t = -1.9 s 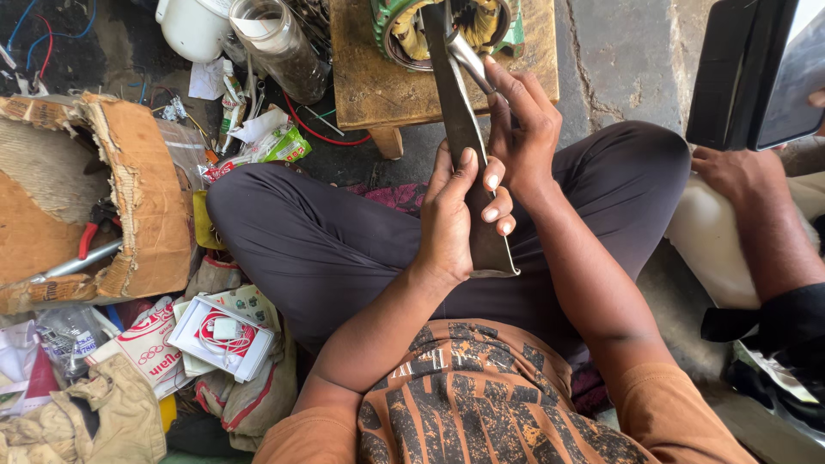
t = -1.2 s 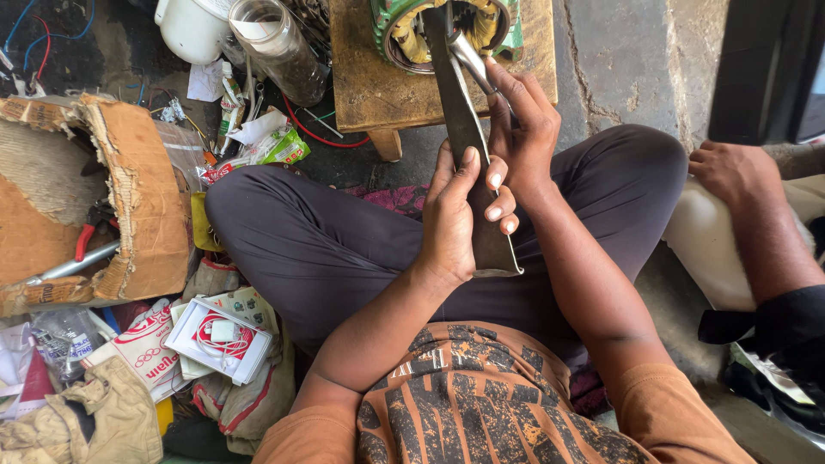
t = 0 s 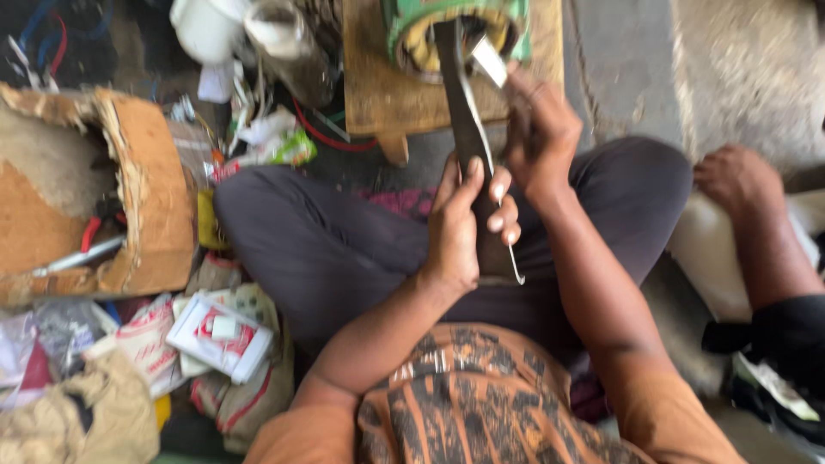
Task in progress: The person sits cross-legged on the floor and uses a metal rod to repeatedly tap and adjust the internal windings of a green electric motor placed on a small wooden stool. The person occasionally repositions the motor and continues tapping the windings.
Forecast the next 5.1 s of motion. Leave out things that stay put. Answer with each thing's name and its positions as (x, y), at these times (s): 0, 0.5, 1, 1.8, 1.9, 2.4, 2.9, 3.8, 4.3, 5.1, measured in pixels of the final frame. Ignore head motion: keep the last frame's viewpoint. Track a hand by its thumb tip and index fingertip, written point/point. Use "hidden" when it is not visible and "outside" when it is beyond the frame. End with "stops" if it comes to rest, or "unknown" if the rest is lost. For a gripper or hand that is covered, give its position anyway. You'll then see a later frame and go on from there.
shiny steel rod: (512, 95) (528, 94) (530, 90) (520, 92) (527, 88) (494, 107) (495, 106) (495, 108) (494, 107) (487, 110)
right hand: (523, 106)/(511, 70) (535, 95)/(535, 60) (535, 95)/(537, 63) (524, 103)/(532, 66) (529, 97)/(541, 58) (500, 115)/(496, 78) (496, 117)/(494, 83) (497, 117)/(493, 81) (500, 119)/(499, 80) (488, 118)/(491, 85)

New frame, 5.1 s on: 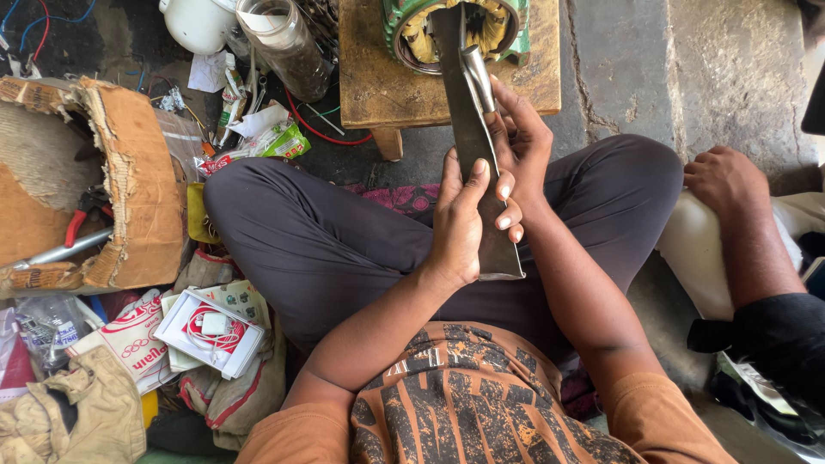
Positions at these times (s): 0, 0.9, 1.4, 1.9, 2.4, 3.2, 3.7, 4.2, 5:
shiny steel rod: (489, 107) (491, 105) (490, 103) (490, 102) (491, 103) (491, 103) (499, 102) (503, 98) (529, 94)
left hand: (481, 161)/(487, 157) (483, 157)/(491, 142) (480, 153)/(489, 135) (482, 155)/(488, 135) (478, 153)/(487, 126) (478, 156)/(489, 136) (477, 157)/(484, 144) (474, 157)/(483, 143) (477, 160)/(482, 155)
right hand: (489, 115)/(493, 82) (491, 112)/(495, 80) (491, 111)/(495, 77) (491, 113)/(495, 79) (491, 113)/(495, 78) (493, 111)/(495, 78) (508, 112)/(502, 72) (503, 105)/(511, 68) (525, 99)/(525, 73)

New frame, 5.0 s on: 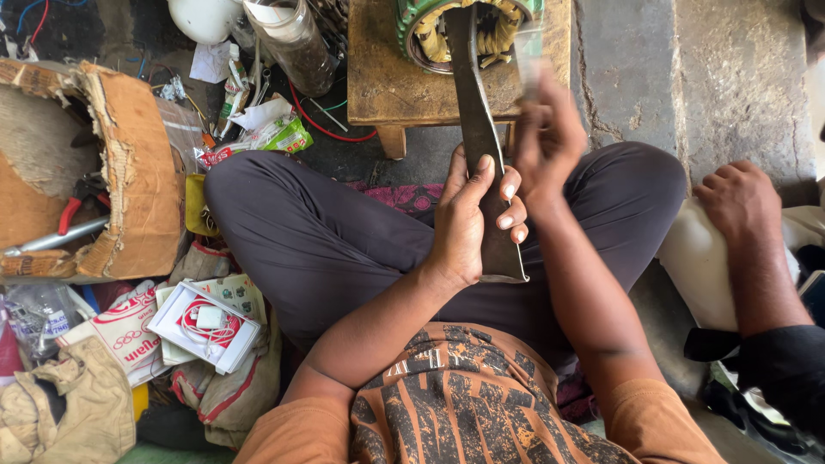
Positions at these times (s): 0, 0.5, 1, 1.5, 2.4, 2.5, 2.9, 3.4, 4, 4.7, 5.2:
shiny steel rod: (536, 94) (509, 98) (539, 85) (528, 89) (535, 84) (534, 84) (547, 82) (543, 83) (520, 93) (522, 92) (502, 112)
left hand: (485, 158)/(489, 154) (483, 159)/(487, 156) (481, 158)/(487, 157) (483, 161)/(491, 150) (483, 159)/(489, 157) (482, 159)/(488, 157) (482, 159)/(488, 156) (481, 162)/(489, 153) (481, 161)/(489, 160) (488, 170)/(493, 173) (491, 183)/(497, 184)
right hand: (533, 99)/(533, 73) (514, 111)/(513, 69) (540, 92)/(555, 58) (528, 96)/(540, 59) (536, 91)/(548, 54) (537, 92)/(548, 57) (548, 93)/(564, 56) (542, 93)/(557, 57) (524, 96)/(529, 58) (524, 99)/(532, 62) (503, 113)/(503, 79)

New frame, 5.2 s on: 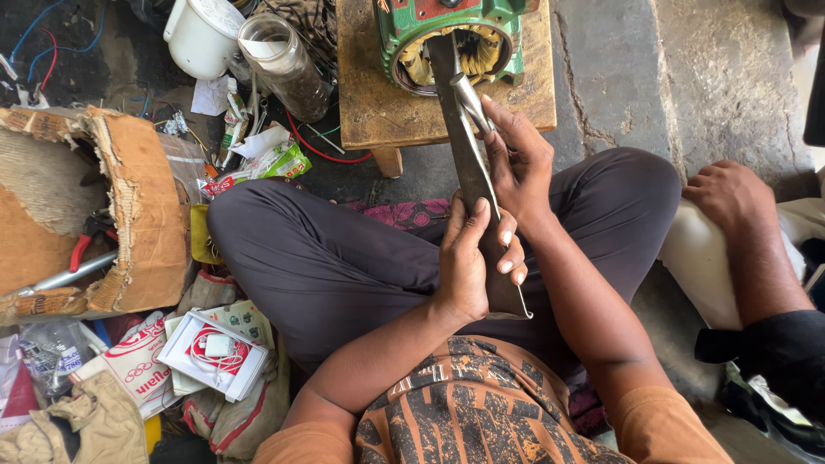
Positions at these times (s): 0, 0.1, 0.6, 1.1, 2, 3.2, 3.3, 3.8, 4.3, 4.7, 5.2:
long flat dark metal bar: (473, 175) (473, 175) (472, 177) (469, 181) (470, 184) (472, 191) (474, 192) (477, 191) stops
shiny steel rod: (489, 131) (488, 131) (520, 113) (498, 125) (510, 122) (509, 127) (516, 120) (519, 119) (515, 120) (489, 126) (489, 124)
left hand: (480, 201)/(486, 202) (480, 201)/(486, 202) (480, 206)/(486, 206) (474, 205)/(480, 207) (475, 209)/(481, 207) (476, 217)/(484, 221) (478, 217)/(484, 221) (482, 219)/(490, 223) (489, 220)/(499, 224) (488, 218)/(498, 220) (491, 216)/(499, 214)
right hand: (489, 132)/(487, 101) (488, 133)/(486, 100) (523, 119)/(531, 84) (503, 129)/(498, 96) (516, 124)/(519, 90) (515, 125)/(512, 92) (519, 119)/(521, 87) (523, 119)/(525, 86) (520, 120)/(520, 86) (493, 129)/(487, 97) (494, 127)/(486, 94)

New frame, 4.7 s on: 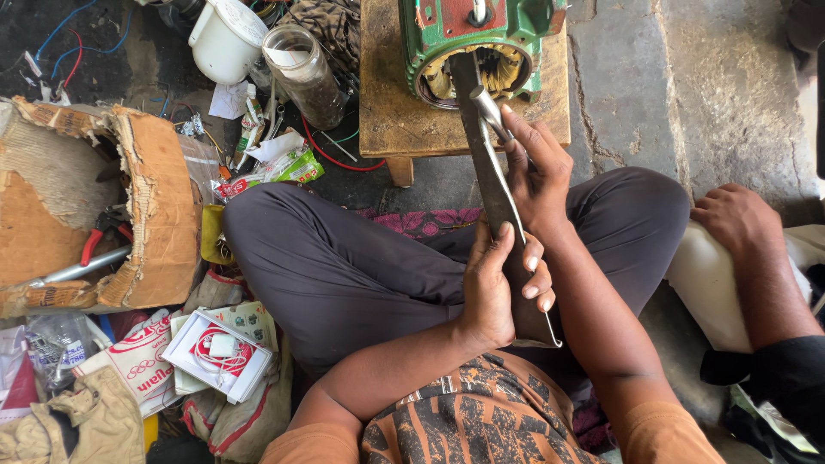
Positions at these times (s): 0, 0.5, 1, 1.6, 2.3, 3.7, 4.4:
shiny steel rod: (507, 138) (506, 136) (507, 136) (538, 126) (526, 135) (507, 136) (515, 139)
left hand: (504, 225)/(513, 228) (507, 224)/(514, 222) (505, 219)/(512, 225) (503, 219)/(511, 223) (495, 222)/(505, 223) (491, 215)/(499, 218) (490, 212)/(496, 207)
right hand: (510, 141)/(507, 110) (511, 139)/(506, 107) (510, 139)/(507, 107) (540, 122)/(529, 107) (535, 133)/(529, 103) (516, 143)/(512, 114) (523, 141)/(521, 116)

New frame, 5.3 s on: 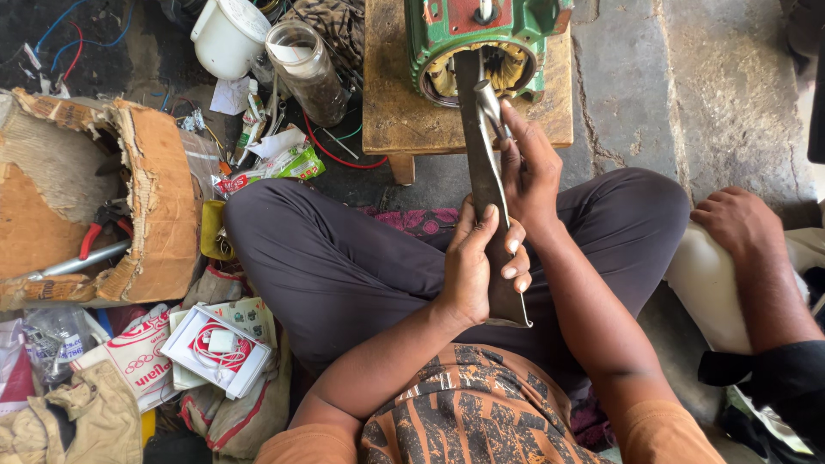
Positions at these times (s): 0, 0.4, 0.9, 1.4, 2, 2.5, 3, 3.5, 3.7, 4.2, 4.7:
shiny steel rod: (504, 137) (504, 136) (505, 137) (505, 136) (504, 136) (514, 138) (527, 132) (533, 132) (538, 131) stops
right hand: (511, 142)/(506, 106) (511, 142)/(505, 105) (512, 140)/(508, 104) (512, 141)/(509, 104) (513, 139)/(509, 103) (524, 142)/(517, 107) (528, 134)/(529, 119) (537, 135)/(540, 120) (541, 133)/(547, 119) stops

